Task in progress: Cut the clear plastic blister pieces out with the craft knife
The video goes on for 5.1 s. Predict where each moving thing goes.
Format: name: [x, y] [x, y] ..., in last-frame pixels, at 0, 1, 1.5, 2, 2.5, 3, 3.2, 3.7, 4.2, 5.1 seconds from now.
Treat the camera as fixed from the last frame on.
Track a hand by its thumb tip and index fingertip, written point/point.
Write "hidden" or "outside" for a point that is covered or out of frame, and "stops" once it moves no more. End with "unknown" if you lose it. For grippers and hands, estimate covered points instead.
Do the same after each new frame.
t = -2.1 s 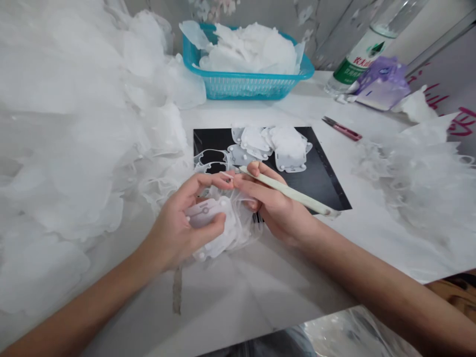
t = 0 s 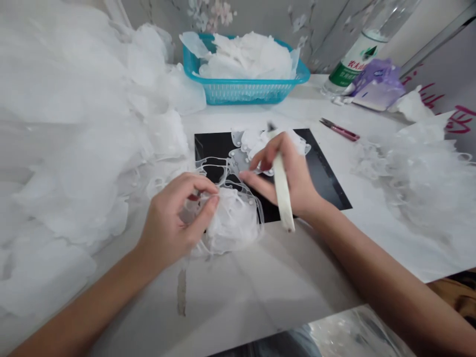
white-handled craft knife: [281, 181] [289, 186] [287, 194] [293, 198] [288, 196] [281, 230] [290, 222] [349, 149] [308, 182] [339, 215]
clear plastic blister sheet webbing: [229, 216] [238, 216] [233, 219] [233, 213] [225, 209] [227, 205] [226, 204] [226, 192] [227, 195] [229, 171]
clear plastic blister piece: [232, 216] [241, 189] [227, 201] [235, 204] [267, 144] hidden hidden hidden hidden hidden
clear plastic blister piece: hidden hidden hidden hidden [232, 200] [231, 187] [233, 186] [293, 134] [255, 165] [223, 206]
left hand: [215, 199]/[219, 197] [218, 191]/[216, 198] [207, 192]/[197, 199] [218, 198]/[191, 179] [214, 183]/[208, 197] [218, 193]/[218, 205] [205, 183]/[205, 207] [186, 199]/[168, 222] [204, 208]/[209, 199] [231, 208]/[219, 177]
right hand: [246, 175]/[270, 161] [243, 174]/[273, 160] [237, 181]/[261, 170] [246, 173]/[267, 170] [252, 163]/[274, 182] [233, 189]/[226, 193] [246, 177]/[245, 183] [315, 122]/[316, 133] [270, 146]/[268, 156] [283, 146]/[260, 153]

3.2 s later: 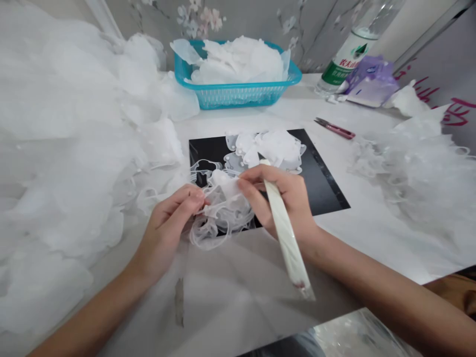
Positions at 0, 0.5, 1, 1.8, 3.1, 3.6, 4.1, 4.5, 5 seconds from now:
white-handled craft knife: [284, 228] [341, 151] [301, 187] [330, 223] [256, 219] [262, 222] [267, 218] [293, 185] [272, 257]
clear plastic blister sheet webbing: [219, 213] [220, 200] [220, 203] [223, 179] [222, 168] [220, 171] [221, 174] [226, 179] [214, 181]
clear plastic blister piece: [227, 193] [286, 139] [248, 171] [218, 214] [215, 230] [218, 237] [218, 227] [219, 229] [195, 224]
left hand: [199, 191]/[200, 215] [181, 208]/[162, 233] [199, 217]/[203, 208] [225, 216]/[214, 184] [228, 224]/[223, 198] [229, 231]/[235, 198] [230, 217]/[223, 205] [225, 211]/[213, 206] [193, 199]/[179, 192]
right hand: [240, 184]/[239, 190] [306, 126]/[308, 136] [262, 152]/[261, 162] [272, 154]/[251, 161] [224, 209]/[246, 195] [227, 209]/[249, 199] [227, 201]/[248, 194] [250, 168]/[273, 167] [211, 231]/[229, 227]

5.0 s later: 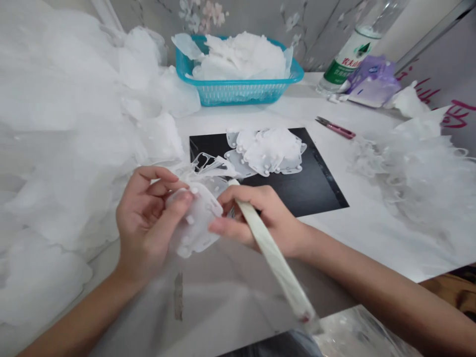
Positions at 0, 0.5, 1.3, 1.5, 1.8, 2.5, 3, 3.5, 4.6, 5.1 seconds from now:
white-handled craft knife: [271, 253] [317, 158] [256, 201] [279, 189] [269, 195] [248, 217] [250, 205] [241, 220] [249, 220] [272, 200]
clear plastic blister sheet webbing: [214, 177] [219, 195] [217, 200] [224, 203] [218, 212] [210, 206] [213, 207] [211, 214] [218, 219] [222, 215]
clear plastic blister piece: [195, 218] [265, 147] [279, 144] [279, 144] [279, 144] [279, 144] [279, 144] [279, 144] [279, 144] hidden
clear plastic blister piece: hidden [219, 192] [216, 179] [237, 164] [222, 199] [207, 189] [210, 188] [208, 192] [219, 193] [248, 178]
clear plastic blister piece: hidden hidden hidden hidden hidden [212, 234] [209, 234] [211, 235] [225, 239] [236, 237]
left hand: [193, 195]/[179, 187] [212, 194]/[204, 189] [206, 188]/[200, 186] [219, 202]/[214, 205] [214, 205]/[217, 193] [219, 202]/[211, 189] [215, 206]/[217, 207] [219, 199]/[221, 196] [207, 192]/[213, 204] [212, 202]/[203, 225]
right hand: [210, 226]/[228, 222] [278, 148]/[285, 156] [234, 186]/[231, 181] [251, 156]/[254, 158] [238, 175]/[239, 168] [227, 193]/[224, 195] [237, 180]/[231, 182] [223, 210]/[214, 191] [225, 199]/[217, 181] [248, 161]/[243, 169]

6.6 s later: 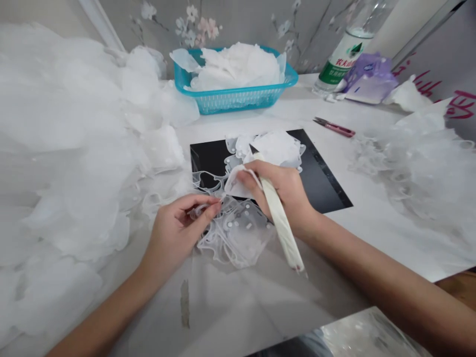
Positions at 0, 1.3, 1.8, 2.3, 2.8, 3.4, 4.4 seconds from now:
white-handled craft knife: [279, 216] [313, 184] [316, 173] [309, 176] [309, 196] [287, 257] [272, 231]
clear plastic blister sheet webbing: [227, 226] [239, 216] [241, 212] [242, 218] [239, 222] [237, 215] [226, 197]
clear plastic blister piece: [242, 182] [213, 223] [216, 223] [217, 225] [219, 227] [218, 228] [214, 223]
clear plastic blister piece: [247, 233] [249, 209] [249, 209] hidden hidden hidden hidden
left hand: [220, 205]/[218, 203] [222, 213]/[211, 194] [225, 217]/[224, 202] [230, 219]/[227, 193] [230, 223]/[232, 197] [228, 224]/[236, 202] [228, 222]/[215, 173]
right hand: [237, 177]/[238, 185] [273, 150]/[251, 174] [246, 172]/[248, 168] [247, 206]/[250, 210] [246, 209]/[245, 217] [241, 213]/[245, 228] [232, 201]/[229, 199]

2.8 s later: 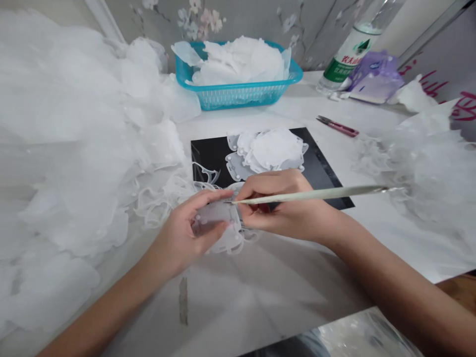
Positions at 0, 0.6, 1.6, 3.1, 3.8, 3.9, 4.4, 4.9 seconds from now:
white-handled craft knife: [312, 195] [288, 257] [274, 230] [274, 193] [275, 191] [275, 190] [257, 231] [255, 230]
clear plastic blister sheet webbing: [239, 220] [238, 213] [227, 194] [225, 219] [223, 219] stops
clear plastic blister piece: [219, 225] [219, 226] [214, 221] [229, 179] hidden hidden hidden hidden
clear plastic blister piece: hidden hidden hidden hidden [226, 188] [226, 191] [214, 193] [214, 194]
left hand: [231, 221]/[233, 195] [228, 222]/[237, 200] [229, 220]/[217, 170] [223, 204]/[219, 210] [214, 202]/[214, 214] [213, 199]/[212, 211] [222, 204]/[218, 198] [221, 205]/[213, 213]
right hand: [247, 208]/[246, 216] [242, 211]/[245, 227] [233, 199]/[230, 196] [244, 173]/[269, 167] [244, 173]/[272, 168] [244, 169]/[271, 169] [225, 203]/[217, 197] [228, 199]/[223, 200]

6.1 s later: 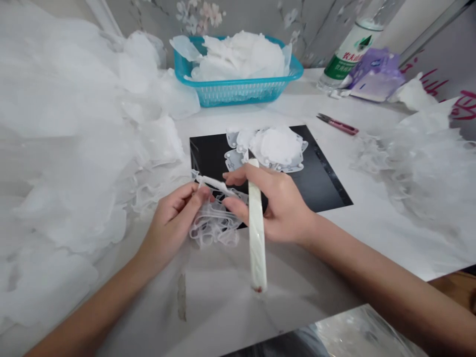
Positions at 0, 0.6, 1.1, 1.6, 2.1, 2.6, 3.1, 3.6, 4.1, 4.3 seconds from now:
white-handled craft knife: [256, 224] [292, 198] [320, 174] [309, 193] [301, 199] [270, 221] [335, 196] [331, 173] [312, 195] [313, 201]
clear plastic blister sheet webbing: [216, 220] [216, 210] [221, 210] [219, 213] [216, 206] [215, 202] [223, 192] [225, 194] [219, 189] [219, 188]
clear plastic blister piece: [216, 184] [249, 171] [254, 172] [254, 180] [263, 172] [244, 183] [220, 221] [219, 221] [219, 226] [219, 227]
left hand: [211, 190]/[209, 207] [197, 193]/[187, 217] [212, 199]/[213, 192] [209, 198]/[188, 222] [192, 190]/[168, 183] [213, 196]/[224, 212] [227, 203]/[227, 193] [227, 203]/[224, 192] [230, 210]/[226, 193] [232, 211]/[229, 196]
right hand: [227, 202]/[230, 188] [261, 150]/[257, 163] [261, 149]/[269, 172] [241, 169]/[269, 178] [255, 155]/[284, 173] [232, 191]/[256, 195] [253, 161]/[254, 162] [238, 181]/[240, 184] [238, 204]/[236, 214] [240, 206]/[238, 217]

